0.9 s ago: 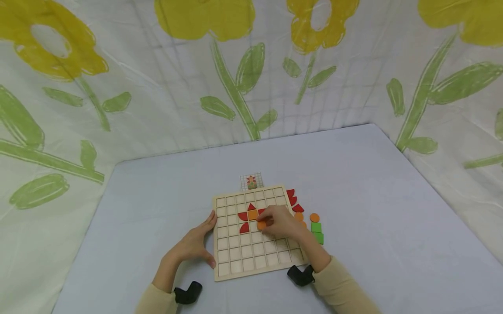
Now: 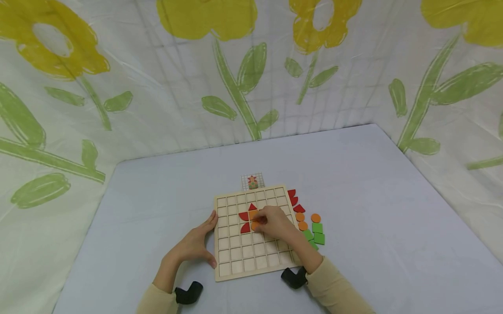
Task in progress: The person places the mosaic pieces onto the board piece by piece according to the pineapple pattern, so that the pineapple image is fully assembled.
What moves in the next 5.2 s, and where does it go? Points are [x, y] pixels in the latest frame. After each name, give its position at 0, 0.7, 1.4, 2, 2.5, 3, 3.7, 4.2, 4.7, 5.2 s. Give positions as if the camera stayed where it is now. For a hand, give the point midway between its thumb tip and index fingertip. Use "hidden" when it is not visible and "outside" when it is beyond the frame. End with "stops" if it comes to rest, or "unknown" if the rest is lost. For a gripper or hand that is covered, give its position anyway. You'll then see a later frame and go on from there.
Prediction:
red quarter-circle tile: [299, 208] [299, 208] [299, 208] [300, 209] [310, 204] [313, 211] [311, 209] [306, 210] [303, 205] [278, 213]
right hand: [249, 227] [251, 227] [295, 203] [300, 209] [302, 209] [307, 209] [305, 204] [300, 211] [296, 206] [273, 214]

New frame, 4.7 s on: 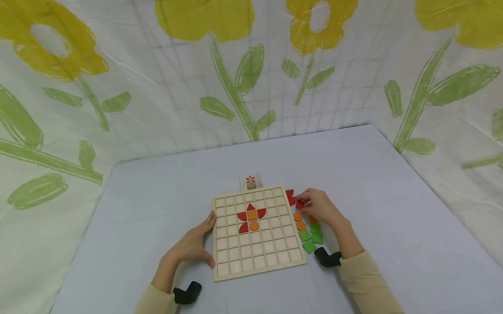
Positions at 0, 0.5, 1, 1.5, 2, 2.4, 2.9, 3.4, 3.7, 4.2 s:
red quarter-circle tile: [300, 205] [276, 213] [264, 224] stops
orange round tile: [314, 219] [314, 219] [314, 219] [314, 219] [314, 219] [314, 219] [314, 219] [312, 218] [308, 210] [287, 217]
right hand: [294, 206] [271, 214] [259, 223] [258, 224] [259, 222] [291, 209] [313, 217] [310, 218] [304, 214] [282, 219]

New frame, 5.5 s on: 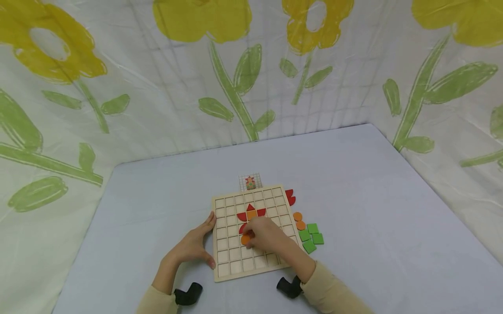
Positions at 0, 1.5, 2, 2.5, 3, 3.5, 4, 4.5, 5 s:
green square tile: [313, 229] [313, 229] [313, 229] [313, 229] [313, 229] [313, 218] [313, 219] [304, 217] [286, 224]
right hand: [241, 243] [239, 241] [240, 241] [276, 223] [305, 224] [309, 219] [308, 221] [299, 219] [283, 226]

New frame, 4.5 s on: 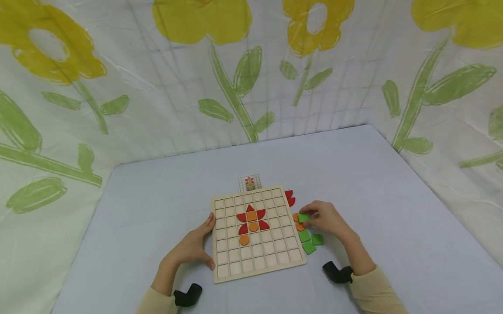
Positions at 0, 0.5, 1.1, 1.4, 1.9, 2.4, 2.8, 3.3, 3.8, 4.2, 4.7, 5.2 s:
green square tile: [303, 218] [286, 225] [270, 230] [263, 232] [258, 238] stops
right hand: [299, 220] [282, 227] [266, 232] [259, 235] [253, 239] [250, 240] [250, 240] [251, 240] [267, 225] [292, 209] [291, 214] [294, 214]

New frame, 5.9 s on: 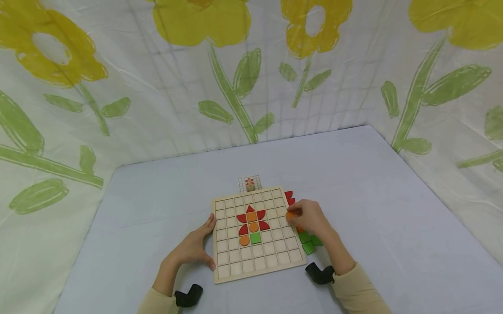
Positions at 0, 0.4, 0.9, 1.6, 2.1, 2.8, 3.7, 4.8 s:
orange round tile: [291, 216] [276, 225] [268, 232] stops
green square tile: [317, 241] [317, 241] [317, 241] [317, 241] [317, 241] [317, 241] [316, 238] [268, 236]
right hand: [285, 217] [270, 226] [262, 233] [260, 238] [261, 238] [293, 224] [312, 242] [263, 239]

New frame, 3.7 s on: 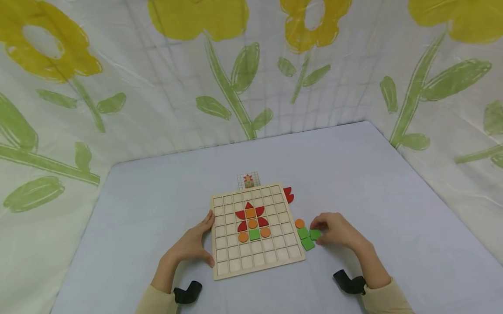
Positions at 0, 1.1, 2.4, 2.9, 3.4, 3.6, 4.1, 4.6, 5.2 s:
green square tile: [315, 235] [267, 233] [246, 249] stops
right hand: [311, 238] [262, 236] [239, 253] [239, 252] [240, 252] [240, 252] [240, 253] [267, 227] [292, 219]

